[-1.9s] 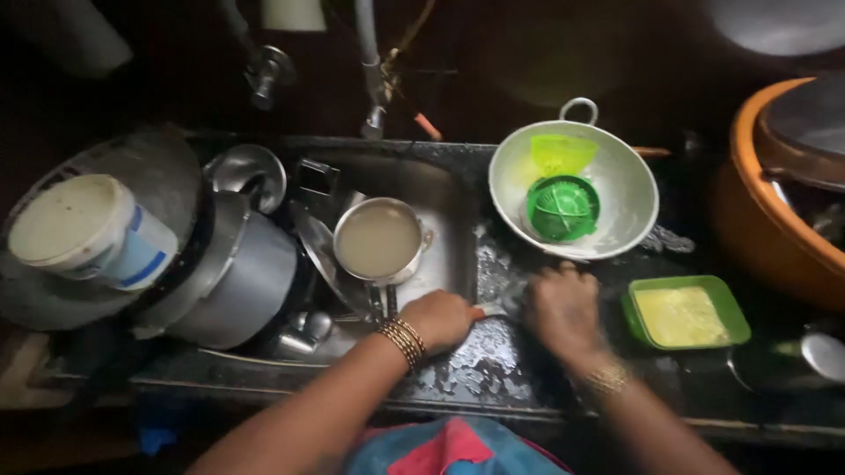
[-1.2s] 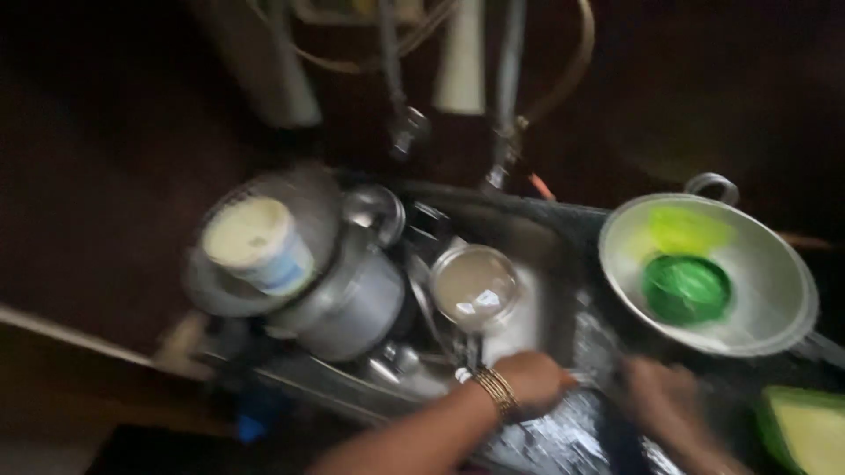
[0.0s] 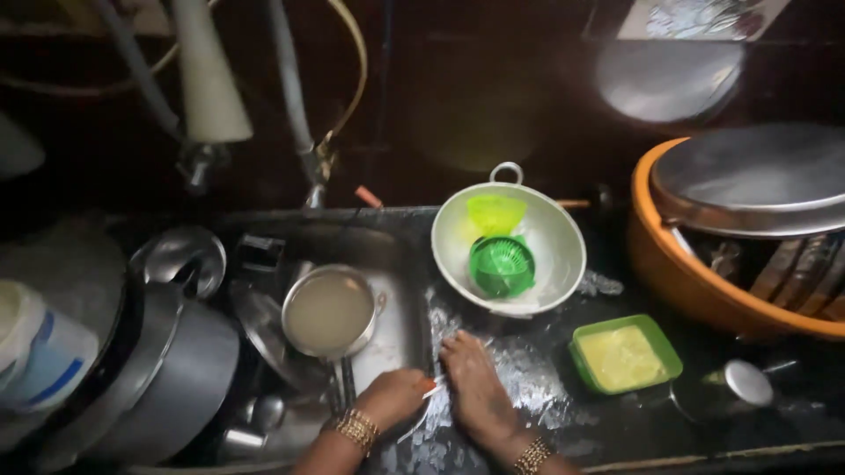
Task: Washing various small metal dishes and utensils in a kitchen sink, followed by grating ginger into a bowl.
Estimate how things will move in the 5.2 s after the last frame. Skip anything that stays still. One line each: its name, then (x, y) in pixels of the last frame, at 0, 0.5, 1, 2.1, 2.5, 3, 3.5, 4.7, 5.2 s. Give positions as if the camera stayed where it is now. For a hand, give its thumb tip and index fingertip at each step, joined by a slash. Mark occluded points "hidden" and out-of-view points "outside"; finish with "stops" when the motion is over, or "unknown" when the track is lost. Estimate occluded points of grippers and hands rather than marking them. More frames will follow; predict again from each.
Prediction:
long-handled steel ladle: (434, 387) (442, 382) (443, 382) (432, 315) (438, 312) (402, 285) (398, 273) hidden hidden
left hand: (427, 386)/(426, 387) (430, 388)/(431, 391) (429, 391)/(433, 392) (416, 368)/(414, 363) (386, 338)/(399, 326) (331, 294)/(326, 279) (340, 284)/(332, 264) (273, 357)/(286, 362) (293, 445)/(288, 449)
right hand: (455, 357)/(452, 335) (473, 364)/(462, 342) (479, 365)/(468, 334) (440, 321)/(430, 316) (448, 268)/(441, 263) (432, 237)/(427, 235) (401, 220)/(399, 220) unknown

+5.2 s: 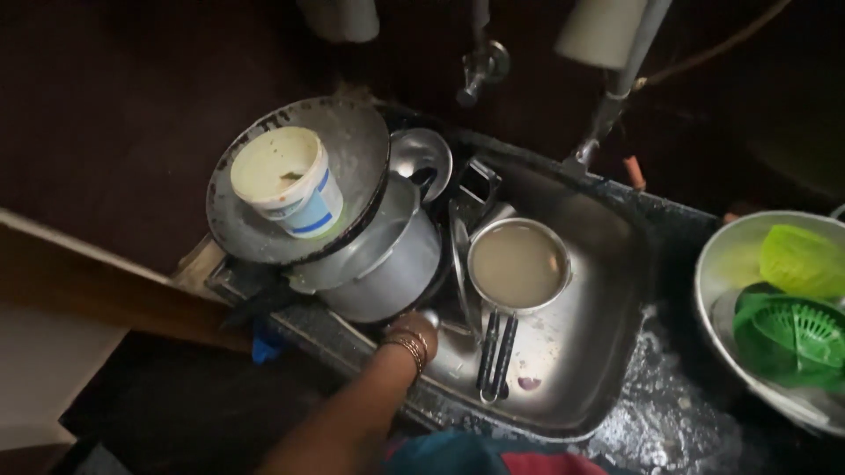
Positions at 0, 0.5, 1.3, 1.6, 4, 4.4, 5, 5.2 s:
green scrub pad: hidden (716, 368) hidden hidden hidden hidden (544, 238) (338, 152)
small steel tumbler: hidden (422, 325) (572, 301) (613, 329) (291, 161) (284, 156) (191, 99) (184, 99)
left hand: (433, 357)/(427, 356) (449, 349)/(445, 348) (555, 258)/(568, 267) (571, 304)/(577, 303) (299, 179)/(307, 160) (288, 155)/(305, 148) (250, 125)/(219, 69) (269, 155)/(238, 66)

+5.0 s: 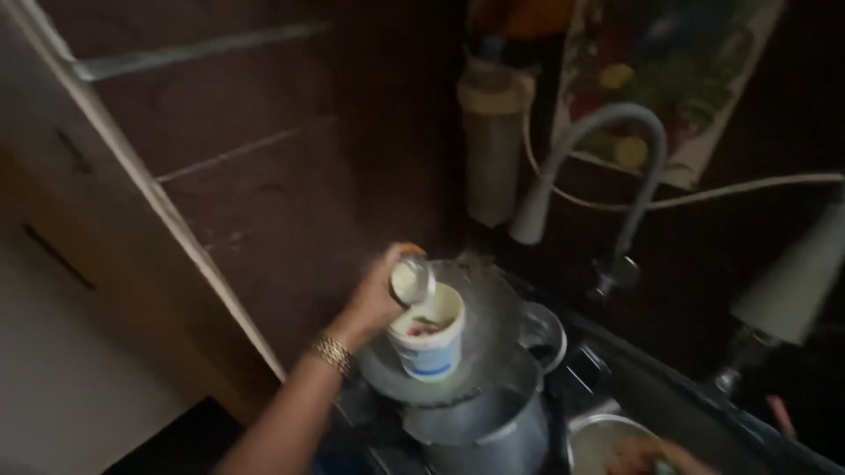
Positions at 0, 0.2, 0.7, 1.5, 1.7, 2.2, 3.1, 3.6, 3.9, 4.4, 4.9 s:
green scrub pad: (664, 466) (501, 340) (478, 312) (452, 279) (440, 280) (448, 284) (576, 370) outside outside outside outside
small steel tumbler: (412, 280) (425, 291) (419, 284) (420, 266) (418, 272) (422, 274) (434, 336) (662, 465) (594, 457) outside outside
left hand: (429, 296)/(423, 256) (440, 324)/(441, 261) (411, 310)/(445, 267) (418, 251)/(435, 239) (419, 258)/(438, 240) (424, 262)/(442, 251) (470, 350)/(417, 307) outside/(654, 431) (606, 444)/(602, 442) outside/(689, 465) outside
right hand: outside/(603, 443) (509, 341)/(466, 305) (445, 310)/(432, 303) (449, 289)/(422, 264) (449, 290)/(422, 273) (444, 291)/(424, 283) (559, 382)/(543, 358) outside outside outside outside

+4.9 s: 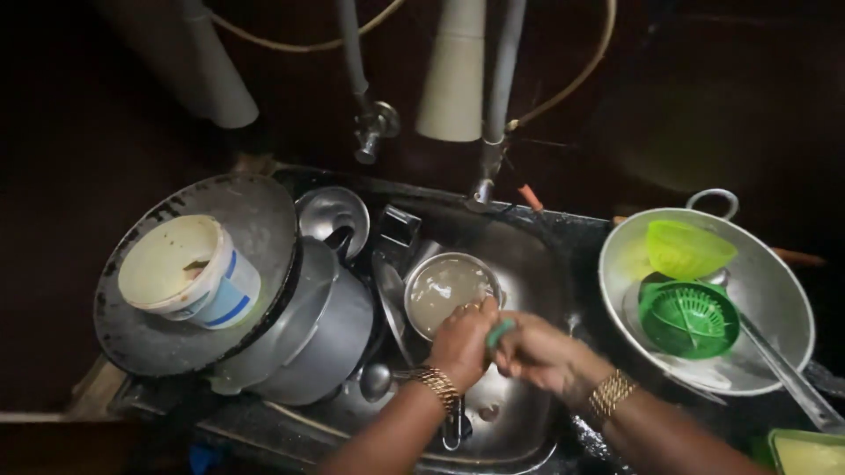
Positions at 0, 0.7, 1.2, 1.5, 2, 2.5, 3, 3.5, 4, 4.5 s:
green scrub pad: (499, 335) (515, 385) (594, 423) (638, 445) (815, 459) hidden hidden hidden hidden (520, 361)
small steel tumbler: (486, 323) (499, 348) (473, 335) (487, 343) (529, 361) (542, 379) (521, 351) (535, 354) (522, 353) (512, 352)
left hand: (489, 335)/(489, 312) (489, 384)/(497, 349) (462, 344)/(465, 334) (480, 346)/(482, 319) (546, 401)/(541, 330) (546, 386)/(556, 348) (519, 376)/(542, 341) (531, 348)/(545, 326) (529, 355)/(540, 329) (522, 369)/(535, 335)
right hand: (500, 365)/(474, 336) (514, 384)/(494, 373) (539, 380)/(513, 349) (639, 451)/(642, 431) outside/(838, 452) (542, 401)/(529, 383) (521, 384)/(499, 360) (528, 339)/(510, 338) (528, 379)/(523, 366) (537, 410)/(503, 376)

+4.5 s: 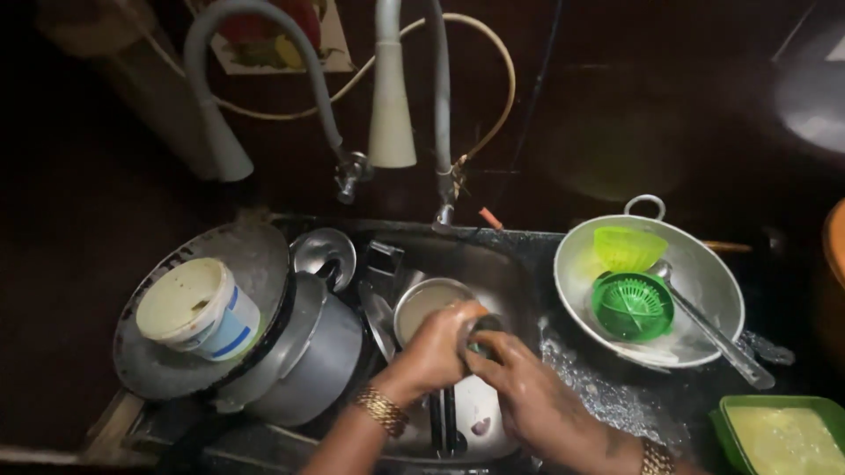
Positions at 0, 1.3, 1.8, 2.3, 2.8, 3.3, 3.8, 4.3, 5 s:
green scrub pad: (481, 343) hidden (530, 319) hidden hidden hidden hidden (505, 329) hidden
small steel tumbler: (475, 339) (478, 322) (505, 376) (479, 326) (462, 338) (488, 336) (453, 345) (466, 332) (460, 345)
left hand: (485, 353)/(492, 321) (492, 358)/(487, 318) (479, 341)/(480, 347) (460, 326)/(469, 327) (454, 315)/(470, 332) (465, 325)/(479, 344) (443, 319)/(461, 356) (476, 351)/(467, 333) (423, 334)/(448, 331)
right hand: (500, 384)/(467, 357) (475, 346)/(474, 345) (510, 302)/(512, 319) (463, 372)/(448, 340) (483, 357)/(468, 318) (483, 391)/(464, 368) (476, 380)/(460, 328) (496, 368)/(477, 325) (471, 307)/(455, 314)

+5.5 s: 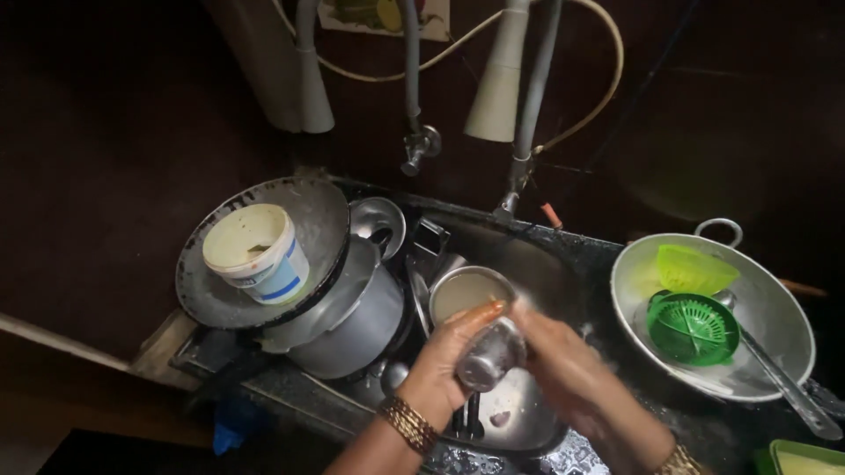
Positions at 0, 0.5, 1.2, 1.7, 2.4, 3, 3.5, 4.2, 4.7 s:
green scrub pad: hidden hidden (620, 356) (715, 368) outside outside hidden hidden hidden
small steel tumbler: (490, 354) (492, 359) (592, 357) (602, 390) (735, 382) stops
steel ladle with round bowl: (393, 376) (393, 376) (393, 376) hidden hidden (390, 356) (434, 355) (554, 425) (556, 429)
left hand: (499, 305)/(504, 310) (496, 325)/(502, 331) (485, 347)/(482, 352) (401, 395)/(396, 395) (392, 423)/(398, 407) (390, 371)/(377, 356) (471, 327)/(478, 302) (539, 432)/(528, 429) (545, 429)/(533, 429)
right hand: (516, 312)/(493, 326) (493, 379)/(482, 375) (586, 366)/(596, 350) (622, 374)/(634, 367) outside outside outside/(779, 457) (591, 430)/(626, 400) (606, 459)/(603, 416)

